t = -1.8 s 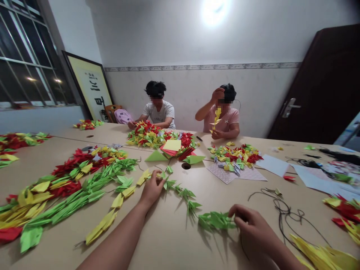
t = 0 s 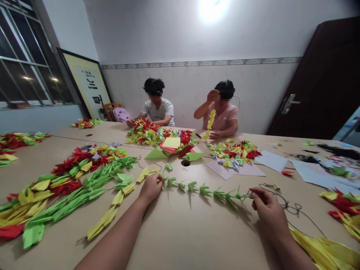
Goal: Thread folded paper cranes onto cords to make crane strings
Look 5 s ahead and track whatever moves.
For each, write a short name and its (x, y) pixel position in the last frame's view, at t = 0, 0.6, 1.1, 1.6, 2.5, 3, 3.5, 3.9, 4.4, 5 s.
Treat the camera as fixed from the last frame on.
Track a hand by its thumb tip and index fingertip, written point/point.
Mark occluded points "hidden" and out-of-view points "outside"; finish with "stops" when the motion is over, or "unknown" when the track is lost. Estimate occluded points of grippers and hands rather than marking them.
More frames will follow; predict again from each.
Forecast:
left hand: (162, 181)/(163, 182) (166, 181)/(165, 184) (165, 183)/(168, 181) (165, 180)/(166, 175) (170, 187)/(172, 181) (168, 187)/(172, 185) (167, 184)/(173, 182) (167, 183)/(171, 183) (166, 184)/(168, 185) (169, 185)/(169, 188)

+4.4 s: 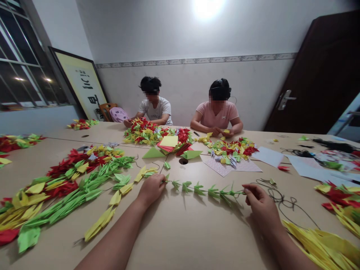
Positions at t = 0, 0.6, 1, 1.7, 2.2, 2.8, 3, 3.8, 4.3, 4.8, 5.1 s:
left hand: (164, 183)/(166, 184) (167, 184)/(167, 186) (167, 183)/(166, 185) (162, 181)/(165, 178) (178, 186)/(178, 186) (172, 190)/(176, 186) (171, 188)/(175, 187) (173, 194)/(177, 185) (175, 189)/(173, 189) (177, 190)/(178, 184) (184, 192)/(186, 183)

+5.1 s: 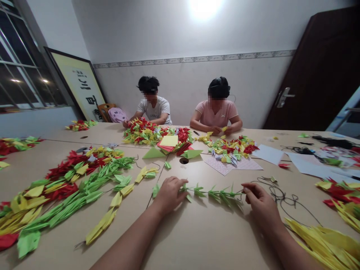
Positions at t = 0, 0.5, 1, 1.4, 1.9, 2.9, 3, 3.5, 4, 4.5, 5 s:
string of green paper cranes: (199, 192) (196, 193) (196, 193) (195, 194) (194, 194) (195, 195) (196, 195) (195, 194) (197, 196) (197, 197) (193, 197)
left hand: (185, 192)/(187, 183) (180, 192)/(184, 190) (180, 192)/(183, 192) (181, 190)/(183, 192) (179, 193)/(182, 193) (179, 192)/(180, 195) (180, 192)/(180, 196) (180, 192)/(183, 188) (194, 192)/(191, 183) (196, 195)/(193, 193) (189, 197)/(192, 194)

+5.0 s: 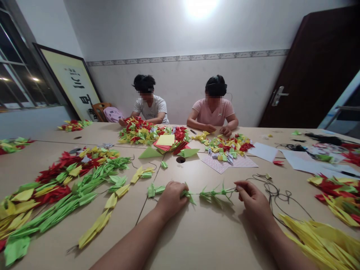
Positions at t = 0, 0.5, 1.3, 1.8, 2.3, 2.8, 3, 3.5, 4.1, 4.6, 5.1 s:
string of green paper cranes: (190, 197) (189, 196) (189, 193) (189, 193) (193, 195) (192, 197) (190, 196) (190, 195) (193, 197) (191, 196) (172, 196)
left hand: (185, 196)/(188, 193) (187, 194)/(187, 198) (187, 195)/(190, 193) (187, 193)/(192, 189) (192, 193)/(191, 187) (190, 198)/(191, 197) (186, 197)/(192, 193) (189, 194)/(189, 198) (190, 198)/(192, 197) (187, 199)/(193, 193) (200, 199)/(204, 200)
right hand: (237, 186)/(235, 184) (236, 186)/(234, 184) (236, 186)/(234, 184) (234, 188)/(231, 186) (225, 197)/(220, 198) (225, 196)/(219, 197) stops

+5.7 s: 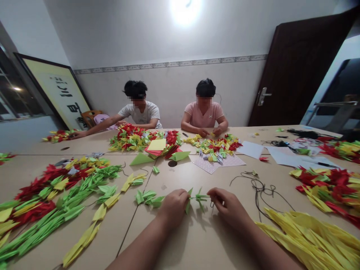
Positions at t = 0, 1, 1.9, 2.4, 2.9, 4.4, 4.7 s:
left hand: (188, 198)/(190, 200) (188, 200)/(188, 201) (191, 205)/(195, 204) (189, 201)/(189, 204) (204, 211)/(201, 198) (198, 207)/(201, 209) (200, 202)/(202, 201)

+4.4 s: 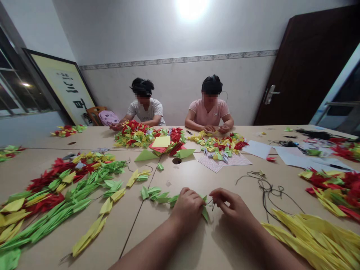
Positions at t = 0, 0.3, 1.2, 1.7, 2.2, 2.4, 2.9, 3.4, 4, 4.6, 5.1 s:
left hand: (203, 205)/(206, 207) (206, 200)/(208, 199) (206, 200)/(212, 199) (209, 210)/(213, 195) (205, 206)/(212, 191) (205, 207)/(213, 190) (204, 203)/(206, 185) (206, 203)/(207, 204) (205, 200)/(207, 202) (206, 202)/(207, 202) (206, 204)/(206, 202)
right hand: (215, 198)/(211, 198) (216, 193)/(213, 192) (209, 204)/(209, 206) (211, 201)/(211, 204) (210, 203)/(208, 203) (211, 202)/(208, 204) (212, 207)/(211, 197) (210, 202)/(213, 204) (210, 202)/(210, 200) (210, 205)/(211, 203) (219, 196)/(220, 201)

